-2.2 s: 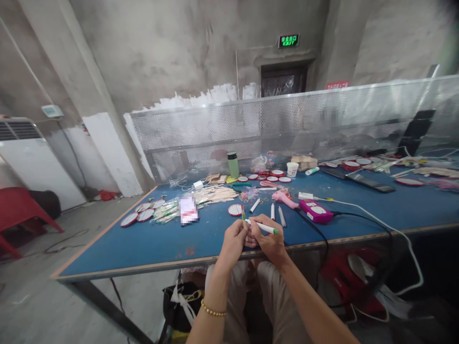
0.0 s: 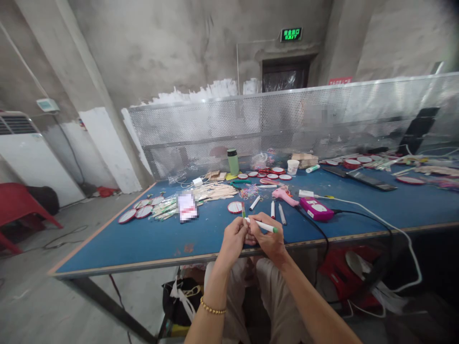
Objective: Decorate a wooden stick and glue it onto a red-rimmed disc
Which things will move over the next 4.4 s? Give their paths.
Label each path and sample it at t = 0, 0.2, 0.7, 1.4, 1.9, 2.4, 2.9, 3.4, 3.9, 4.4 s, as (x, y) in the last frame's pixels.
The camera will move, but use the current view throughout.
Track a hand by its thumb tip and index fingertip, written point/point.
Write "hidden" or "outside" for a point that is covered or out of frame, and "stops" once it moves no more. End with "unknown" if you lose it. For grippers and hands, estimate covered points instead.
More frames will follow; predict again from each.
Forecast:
right hand: (252, 219)/(247, 223) (253, 219)/(247, 223) (253, 219)/(248, 223) (252, 219)/(247, 223) (254, 219)/(249, 223) (253, 218)/(248, 222) (255, 218)/(249, 223) (254, 218)/(249, 223) (255, 217)/(250, 221) (259, 214)/(254, 214)

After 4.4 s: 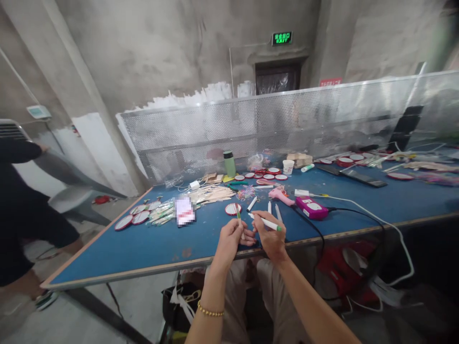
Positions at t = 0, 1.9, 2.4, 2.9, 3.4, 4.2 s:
white marker with green end: (266, 222) hidden (272, 218) (271, 216) (265, 187) (262, 209)

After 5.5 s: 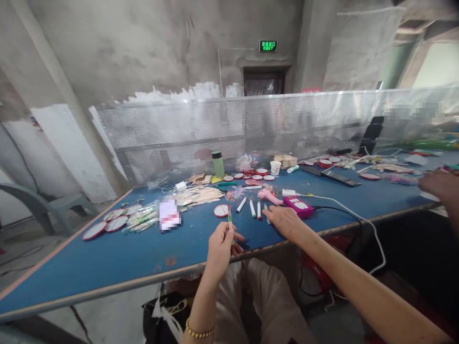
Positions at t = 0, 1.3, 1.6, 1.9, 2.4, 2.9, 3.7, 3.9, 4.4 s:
white marker with dark end: (241, 204) (241, 204) (241, 204) (241, 204) (237, 199) (259, 213) (258, 220) (259, 217) (258, 221)
left hand: (238, 225)/(236, 231) (238, 225)/(236, 231) (238, 225)/(235, 231) (237, 225)/(235, 231) (235, 222)/(234, 227) (241, 223)/(235, 224) (243, 221)/(239, 221) (244, 222)/(238, 222) (246, 221)/(241, 224)
right hand: (271, 215)/(267, 216) (272, 207)/(268, 206) (268, 200)/(264, 199) (247, 200)/(248, 204) (237, 201)/(236, 202) (249, 205)/(247, 209) (244, 212)/(242, 213) (246, 212)/(242, 214) (244, 214)/(241, 217)

